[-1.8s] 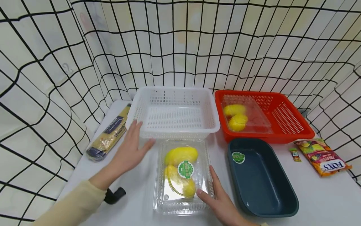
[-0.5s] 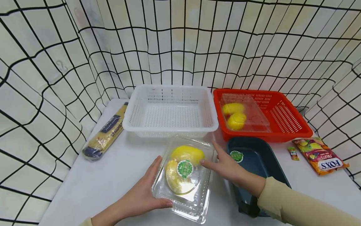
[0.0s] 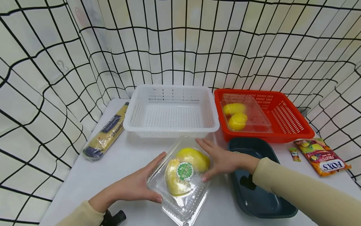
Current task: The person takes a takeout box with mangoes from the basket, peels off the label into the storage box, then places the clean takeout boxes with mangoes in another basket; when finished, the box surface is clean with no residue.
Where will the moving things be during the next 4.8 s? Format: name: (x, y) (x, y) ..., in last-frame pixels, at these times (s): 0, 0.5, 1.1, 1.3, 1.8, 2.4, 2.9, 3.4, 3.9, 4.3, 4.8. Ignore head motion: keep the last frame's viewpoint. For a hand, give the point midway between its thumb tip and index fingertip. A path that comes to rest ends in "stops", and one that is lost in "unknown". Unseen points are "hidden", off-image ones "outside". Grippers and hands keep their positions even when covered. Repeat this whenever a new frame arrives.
clear takeout box with two mangoes: (184, 178) (184, 177) (184, 172) (184, 171) (186, 169) stops
round green label sticker: (185, 171) (185, 171) (182, 167) stops
left hand: (159, 172) (157, 173) (160, 173) (159, 169) (164, 164) stops
right hand: (190, 157) (192, 161) (194, 165) (192, 163) (192, 163) (191, 162) (178, 165) (170, 169) stops

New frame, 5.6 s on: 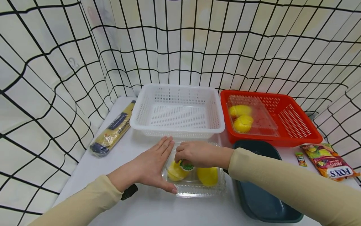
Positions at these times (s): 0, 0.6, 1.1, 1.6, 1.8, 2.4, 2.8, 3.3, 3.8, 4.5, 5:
round green label sticker: (187, 165) (188, 167) (203, 167) (220, 163) (226, 162) (253, 169) (248, 172) stops
right hand: (173, 166) (181, 167) (201, 169) (218, 158) (222, 154) (246, 162) (245, 170) stops

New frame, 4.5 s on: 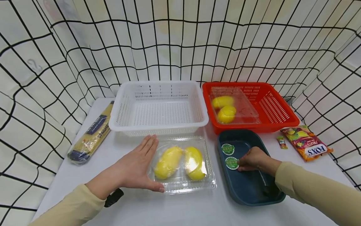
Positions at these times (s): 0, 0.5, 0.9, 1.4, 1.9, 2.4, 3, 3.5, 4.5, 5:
clear takeout box with two mangoes: hidden hidden (181, 164) (180, 164) (180, 164) (180, 164) (180, 164) (180, 166) (177, 170) (175, 175)
right hand: (230, 163) (230, 162) (232, 158) (217, 142) (194, 145) (184, 158) (184, 159) (184, 161) (183, 153) (184, 161)

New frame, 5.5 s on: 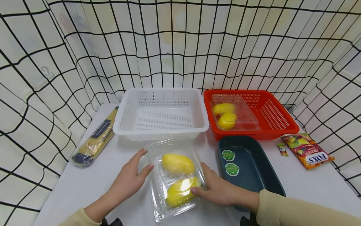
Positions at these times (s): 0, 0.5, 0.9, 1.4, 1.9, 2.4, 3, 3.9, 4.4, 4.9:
clear takeout box with two mangoes: (177, 178) (177, 174) (178, 172) (180, 174) (186, 174) (191, 173) (223, 130) (271, 107) (266, 109) (265, 108)
left hand: (143, 156) (149, 151) (151, 149) (152, 150) (142, 130) (123, 118) stops
right hand: (188, 175) (189, 171) (191, 167) (193, 168) (201, 169) (204, 168) (243, 123) (286, 97) (281, 105) (277, 98)

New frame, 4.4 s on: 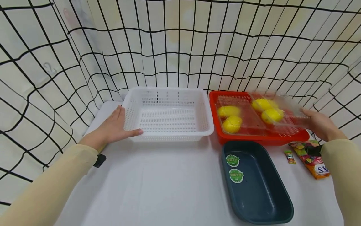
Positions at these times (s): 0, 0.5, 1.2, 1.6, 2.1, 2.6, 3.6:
right hand: (291, 109) (287, 102) (276, 103) (278, 103) (270, 102) (267, 103) (270, 100)

